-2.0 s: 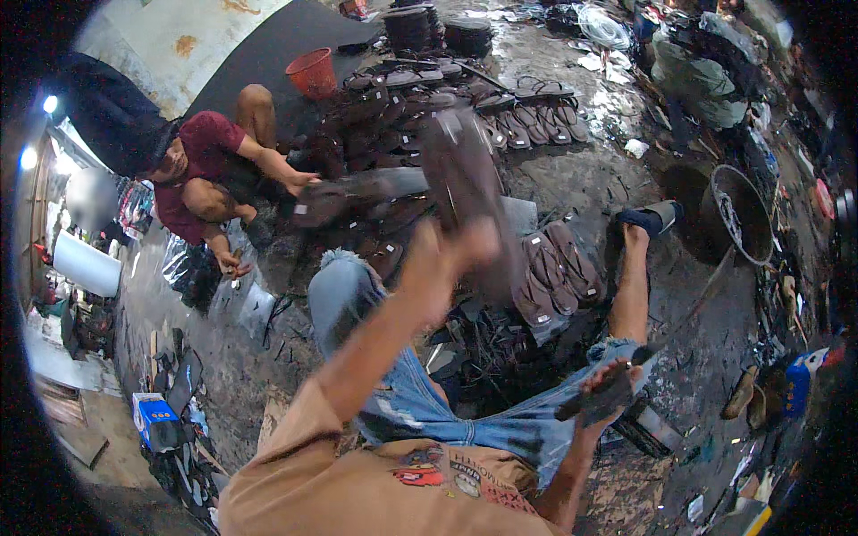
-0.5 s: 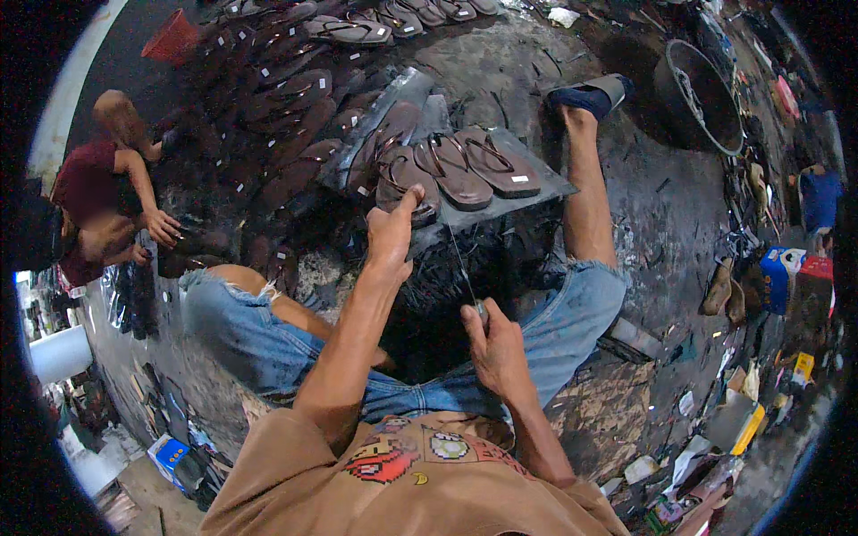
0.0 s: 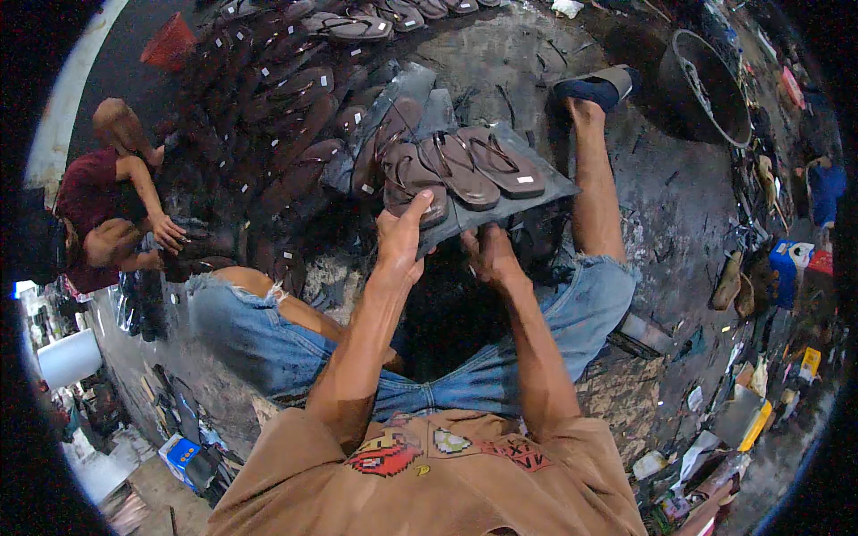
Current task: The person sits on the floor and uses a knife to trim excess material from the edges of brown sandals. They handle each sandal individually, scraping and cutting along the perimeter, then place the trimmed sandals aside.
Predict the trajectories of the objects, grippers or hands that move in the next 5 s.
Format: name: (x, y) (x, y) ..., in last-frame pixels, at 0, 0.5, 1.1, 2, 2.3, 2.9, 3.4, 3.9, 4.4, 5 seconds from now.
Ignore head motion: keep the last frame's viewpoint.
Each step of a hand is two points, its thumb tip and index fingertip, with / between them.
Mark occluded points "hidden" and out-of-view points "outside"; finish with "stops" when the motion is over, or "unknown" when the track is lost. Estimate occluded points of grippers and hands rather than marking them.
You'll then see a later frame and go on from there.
long knife: (473, 234) (446, 220) (536, 81) (349, 300) (273, 294) (497, 353) (409, 289) (312, 299) (363, 315) (263, 149)
brown sandal: (413, 181) (410, 184) (395, 282) (317, 409) (325, 396) (277, 289) (295, 300) (312, 302) (287, 287) (281, 292)
brown sandal: (460, 170) (457, 173) (471, 194) (491, 226) stops
brown sandal: (501, 161) (495, 163) (528, 208) stops
left hand: (431, 197)/(428, 201) (421, 193)/(419, 206) (424, 371)/(358, 308) (281, 343)/(298, 317) (305, 336)/(320, 314) (296, 280)/(325, 241) (349, 346)/(353, 305) (366, 380)/(353, 335) (284, 317)/(306, 304) (276, 331)/(303, 320)
right hand: (462, 235)/(477, 234) (448, 215)/(455, 219) (436, 195)/(429, 188) (436, 373)/(452, 361) (365, 303)/(395, 298) (495, 374)/(485, 347) (472, 378)/(489, 361) (423, 363)/(432, 352) (440, 402)/(444, 393) (336, 215)/(359, 216)

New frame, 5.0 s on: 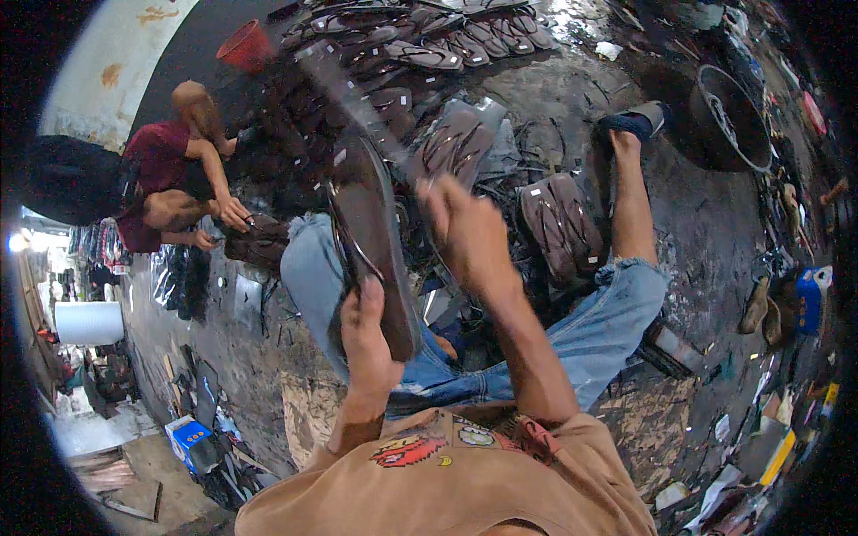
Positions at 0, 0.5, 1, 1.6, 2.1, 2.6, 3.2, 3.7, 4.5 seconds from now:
long knife: (375, 131) (476, 160) (433, 299) (442, 282) (411, 336) (576, 297) (447, 278) (488, 253) (661, 287)
brown sandal: (373, 248) (423, 317) (409, 357) (393, 376) (409, 416) (397, 246) (395, 262) (429, 271) hidden
brown sandal: (547, 233) (547, 233) (547, 233) (547, 233) (547, 233) (547, 233) (547, 233) (547, 233) (539, 205)
left hand: (361, 281)/(385, 279) (390, 254)/(408, 243) (387, 295)/(397, 279) (405, 349)/(403, 314) (449, 411)/(449, 385) (419, 292)/(416, 264) (433, 331)/(423, 297) (448, 341)/(445, 303) (556, 219)/(516, 216)
right hand: (431, 193)/(445, 201) (480, 300)/(472, 283) (484, 385)/(497, 374) (518, 369)/(518, 361) (501, 401)/(499, 385) (571, 350)/(557, 346) (506, 346)/(518, 343) (509, 261)/(500, 275) (636, 333)/(616, 331)

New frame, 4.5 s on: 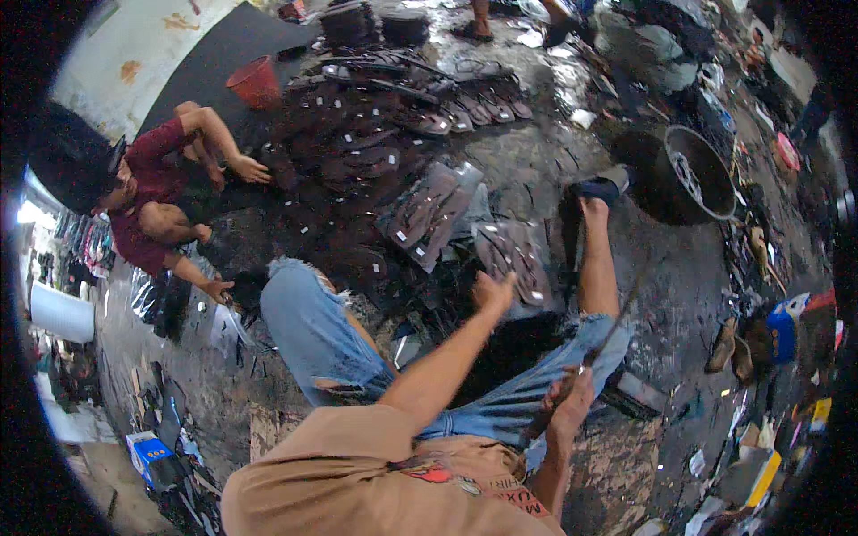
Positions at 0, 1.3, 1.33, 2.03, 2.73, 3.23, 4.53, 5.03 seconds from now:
long knife: (610, 328) (500, 296) (502, 296) (486, 269) (468, 240) (484, 200) (421, 418) (493, 369)
brown sandal: (497, 261) (469, 252) (472, 251) (465, 245) (445, 273) (388, 365) (353, 424) (360, 330)
brown sandal: (527, 264) (501, 244) (505, 244) (495, 232) (510, 280) stops
left hand: (514, 275)/(478, 273) (476, 261)/(482, 276) (477, 261)/(482, 276) (470, 244)/(476, 262) (430, 316)/(434, 317) (387, 293)/(402, 282) (380, 434)/(380, 393) (377, 387)/(383, 364)
right hand: (587, 371)/(569, 371) (498, 296)/(509, 304) (493, 296)/(505, 304) (484, 271)/(490, 270) (466, 249)/(469, 259) (460, 314)/(459, 298) (483, 472)/(480, 454) (494, 348)/(483, 354)

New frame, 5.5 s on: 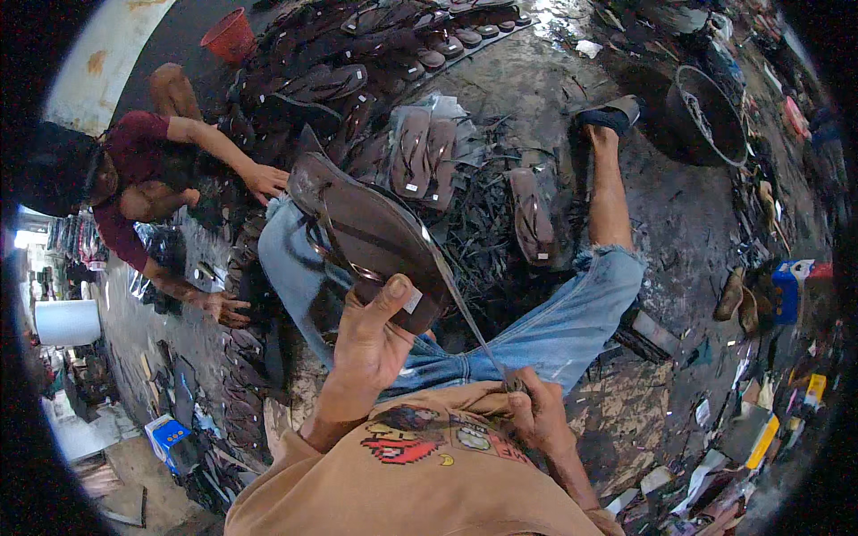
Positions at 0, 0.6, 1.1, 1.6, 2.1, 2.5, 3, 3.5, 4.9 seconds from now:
long knife: (466, 315) (369, 218) (418, 92) (427, 290) (350, 245) (468, 116) (455, 237) (384, 251) (688, 187)
brown sandal: (369, 241) (377, 261) (404, 277) (363, 350) (369, 342) (360, 253) (380, 228) (379, 239) hidden
left hand: (393, 285)/(393, 257) (414, 337)/(409, 305) (436, 367)/(415, 330) (350, 264)/(377, 266) (383, 288)/(386, 270) (399, 259)/(406, 229) (405, 246)/(404, 224) (406, 294)/(394, 259) (530, 226)/(516, 198)
right hand: (508, 389)/(510, 374) (451, 285)/(461, 287) (422, 168)/(414, 177) (507, 356)/(500, 353) (459, 294)/(470, 284) (502, 241)/(489, 247) (507, 334)/(517, 323) (484, 319)/(495, 309) (569, 234)/(584, 215)

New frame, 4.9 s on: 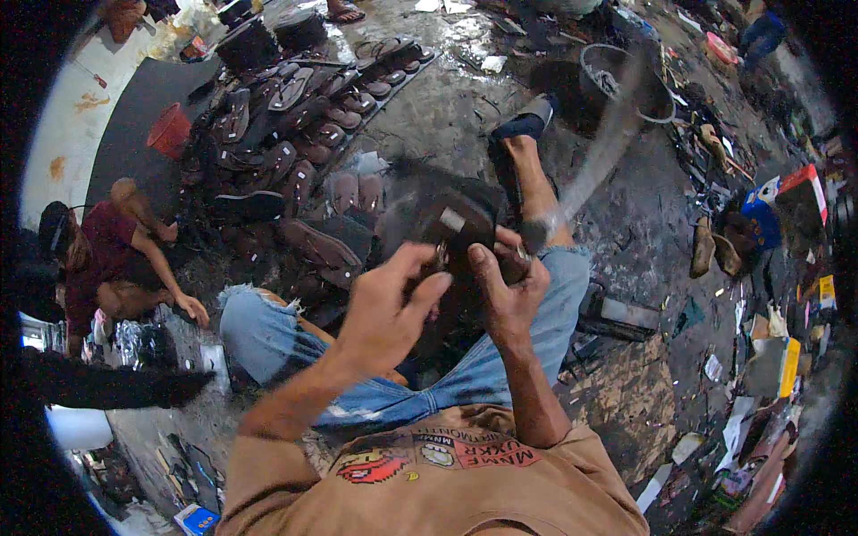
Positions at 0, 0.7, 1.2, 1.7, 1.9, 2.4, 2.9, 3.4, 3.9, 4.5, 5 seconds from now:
long knife: (590, 167) (381, 340) (323, 264) (407, 409) (356, 397) (320, 252) (471, 285) (383, 328) (319, 300) (249, 276) (351, 180)
brown sandal: (442, 248) (340, 388) (350, 385) (347, 432) (359, 439) (360, 418) (328, 284) (318, 310) (323, 323) (324, 339) (360, 350)
left hand: (425, 263)/(411, 241) (294, 340)/(294, 318) (321, 355)/(314, 313) (333, 418)/(329, 369) (348, 433)/(351, 399) (372, 383)/(376, 355) (316, 284)/(322, 264) (334, 326)/(331, 304) (346, 343)/(342, 324) (346, 371)/(350, 349) (319, 328)/(326, 316)
right hand: (479, 256)/(493, 233) (450, 388)/(449, 386) (352, 276)/(357, 275) (476, 440)/(476, 426) (446, 411)/(445, 399) (378, 340)/(379, 343) (475, 330)/(461, 315) (456, 380)/(463, 365) (419, 354)/(422, 349) (346, 296)/(344, 267) (341, 296)/(347, 282)

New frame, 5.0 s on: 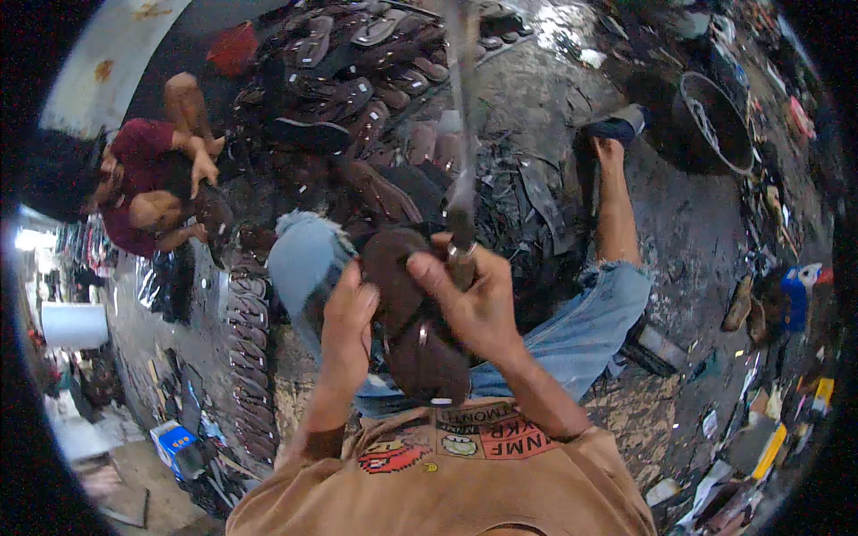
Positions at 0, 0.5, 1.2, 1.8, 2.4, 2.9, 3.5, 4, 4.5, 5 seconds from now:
long knife: (464, 134) (431, 317) (586, 132) (481, 285) (378, 270) (339, 201) (453, 320) (397, 206) (610, 215) (585, 223)
brown sandal: (416, 319) (372, 366) (358, 71) (387, 231) (386, 278) (376, 287) (388, 357) (405, 363) (270, 44) hidden
left hand: (384, 289)/(391, 274) (355, 286)/(374, 288) (334, 212)/(333, 190) (420, 256)/(423, 234) (426, 347)/(418, 311) (418, 362)/(413, 324) (339, 268)/(362, 267) (381, 286)/(389, 278) (301, 122)/(307, 107) (376, 215)/(385, 184)
right hand: (423, 259)/(426, 244) (494, 386)/(499, 380) (585, 214)/(555, 224) (513, 371)/(517, 356) (474, 346)/(475, 330) (417, 266)/(436, 264) (481, 371)/(477, 360) (443, 300)/(445, 300) (588, 268)/(561, 276) (567, 286)/(546, 290)

